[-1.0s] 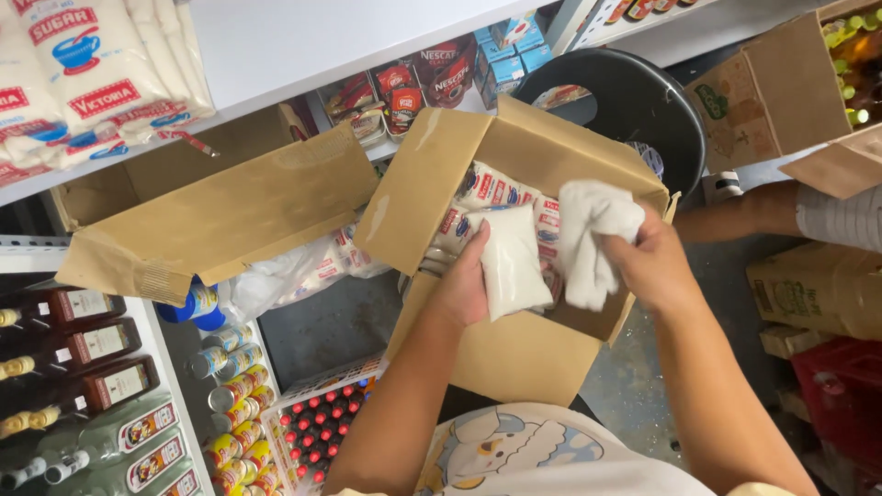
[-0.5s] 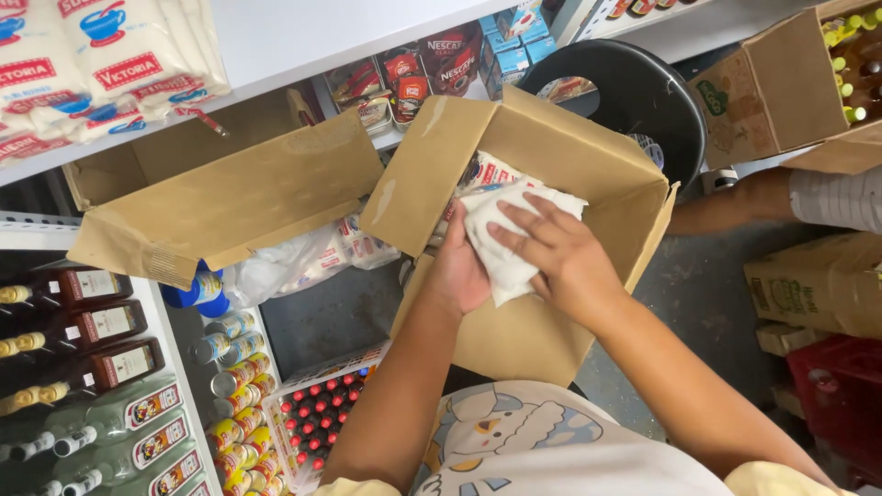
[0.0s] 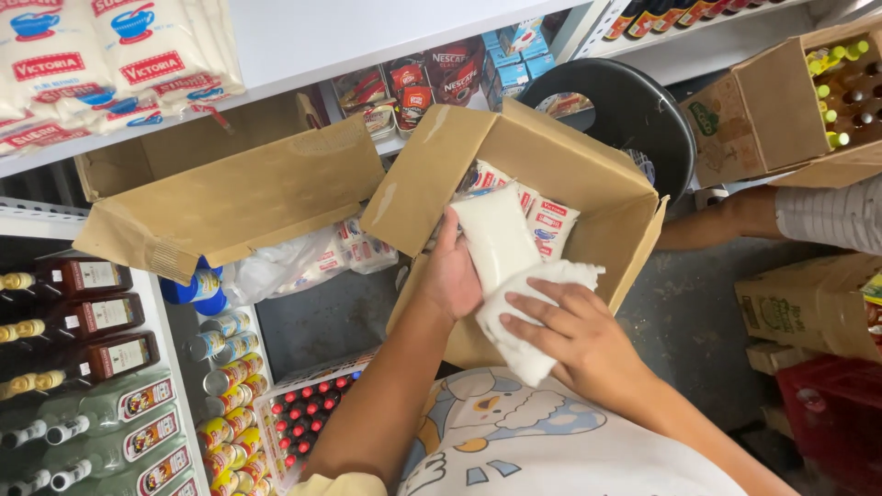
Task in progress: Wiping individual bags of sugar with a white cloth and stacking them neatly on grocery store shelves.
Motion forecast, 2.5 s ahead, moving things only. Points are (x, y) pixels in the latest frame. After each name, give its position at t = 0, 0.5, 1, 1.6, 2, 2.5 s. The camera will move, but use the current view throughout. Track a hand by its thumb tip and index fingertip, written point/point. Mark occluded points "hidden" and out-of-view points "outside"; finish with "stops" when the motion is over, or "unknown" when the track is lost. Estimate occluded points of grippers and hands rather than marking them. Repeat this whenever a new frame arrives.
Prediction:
small Victoria sugar bag: (499, 245) (510, 238) (559, 238) (506, 246) (517, 262) (497, 228)
white cloth: (535, 311) (554, 283) (596, 293) (602, 276) (524, 216) (525, 285)
left hand: (443, 206)/(508, 204) (454, 204)/(523, 193) (474, 227)/(498, 221) (454, 212)/(511, 200) (476, 221)/(512, 209) (450, 206)/(497, 201)
right hand: (535, 354)/(505, 318) (541, 324)/(536, 264) (594, 267)/(590, 236) (606, 282)/(605, 259) (527, 249)/(495, 202) (513, 318)/(491, 282)

